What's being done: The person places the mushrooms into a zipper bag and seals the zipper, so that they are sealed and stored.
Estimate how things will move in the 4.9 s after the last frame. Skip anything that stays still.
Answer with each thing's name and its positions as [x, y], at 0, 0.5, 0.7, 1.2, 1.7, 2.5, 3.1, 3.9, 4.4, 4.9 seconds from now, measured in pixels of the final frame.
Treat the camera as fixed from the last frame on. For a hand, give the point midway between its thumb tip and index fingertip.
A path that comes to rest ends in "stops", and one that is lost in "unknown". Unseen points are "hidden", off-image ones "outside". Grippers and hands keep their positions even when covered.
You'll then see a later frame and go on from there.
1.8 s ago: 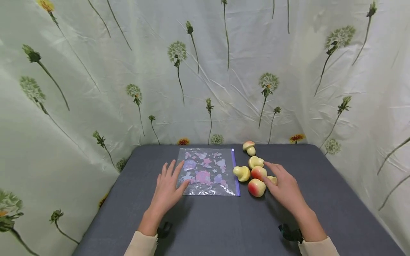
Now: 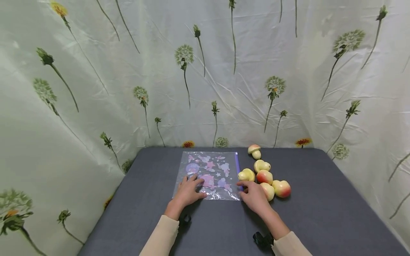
left hand: [204, 189] [201, 190] [201, 191] [199, 191] [205, 186] [229, 173] [231, 177] [227, 173] [226, 174] [223, 174]
right hand: [237, 190] [238, 190] [238, 191] [237, 188] [234, 186] [230, 183] [231, 183] [229, 183] [233, 180] [241, 170]

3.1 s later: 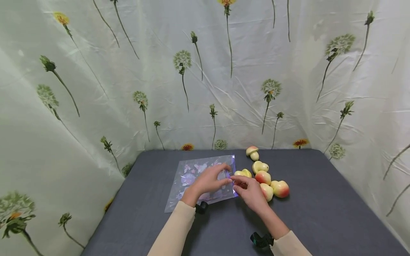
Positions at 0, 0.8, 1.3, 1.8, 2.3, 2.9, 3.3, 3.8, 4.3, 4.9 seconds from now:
left hand: [230, 178] [226, 174] [224, 175] [221, 175] [221, 174] [220, 174] [220, 172] [218, 171] stops
right hand: [230, 183] [228, 184] [232, 180] [240, 171] [240, 178] [241, 181] [244, 180] [245, 177] [246, 173] [244, 169]

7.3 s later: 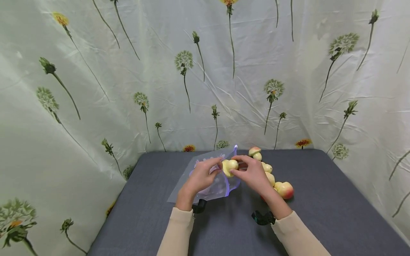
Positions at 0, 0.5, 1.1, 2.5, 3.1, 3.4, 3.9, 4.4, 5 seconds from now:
cream toy mushroom with reddish cap: [229, 167] [230, 167] [223, 173] [203, 182] stops
left hand: [222, 170] [222, 171] [217, 169] [211, 166] stops
right hand: [229, 166] [229, 166] [223, 171] [236, 166] [247, 162] [252, 160] [258, 160] [263, 162] [263, 165]

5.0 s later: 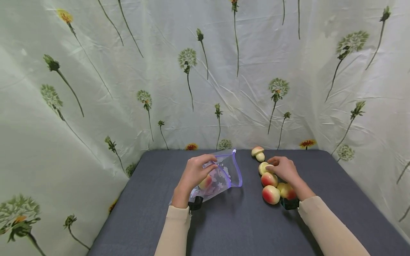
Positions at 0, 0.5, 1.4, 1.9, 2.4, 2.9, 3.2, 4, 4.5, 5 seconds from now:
cream toy mushroom with reddish cap: [265, 169] [265, 168] [266, 166] [266, 163] [265, 161] [264, 160] [263, 160] [249, 166] [241, 171] [237, 175]
right hand: [266, 166] [265, 167] [266, 163] [266, 160] [264, 158] [264, 158] [263, 158] [250, 164] [242, 169] [237, 173]

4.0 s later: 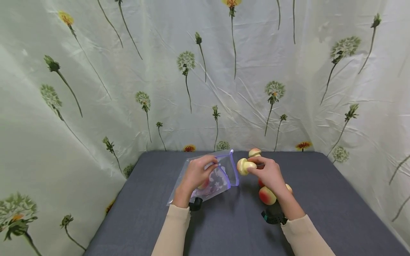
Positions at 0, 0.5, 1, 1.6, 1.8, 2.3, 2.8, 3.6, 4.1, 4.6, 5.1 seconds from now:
cream toy mushroom with reddish cap: [245, 166] [238, 171] [234, 175] [231, 177] [229, 178] [216, 180] stops
right hand: [247, 165] [239, 170] [234, 173] [230, 176] [228, 177] [229, 177] [231, 175] [241, 166] [254, 170] [266, 174] [274, 180]

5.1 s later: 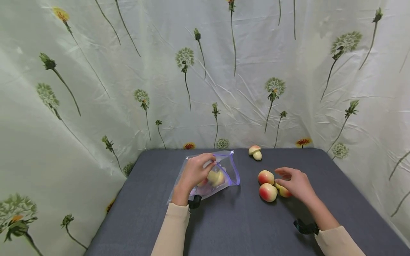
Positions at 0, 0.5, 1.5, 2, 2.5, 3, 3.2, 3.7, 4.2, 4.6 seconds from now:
cream toy mushroom with reddish cap: [283, 188] [284, 189] [285, 186] [285, 186] [286, 186] [287, 185] [288, 184] [288, 180] [286, 177] [283, 173]
right hand: [274, 177] [279, 182] [279, 186] [278, 188] [281, 187] [282, 187] [283, 185] [285, 181] [282, 177] [281, 172]

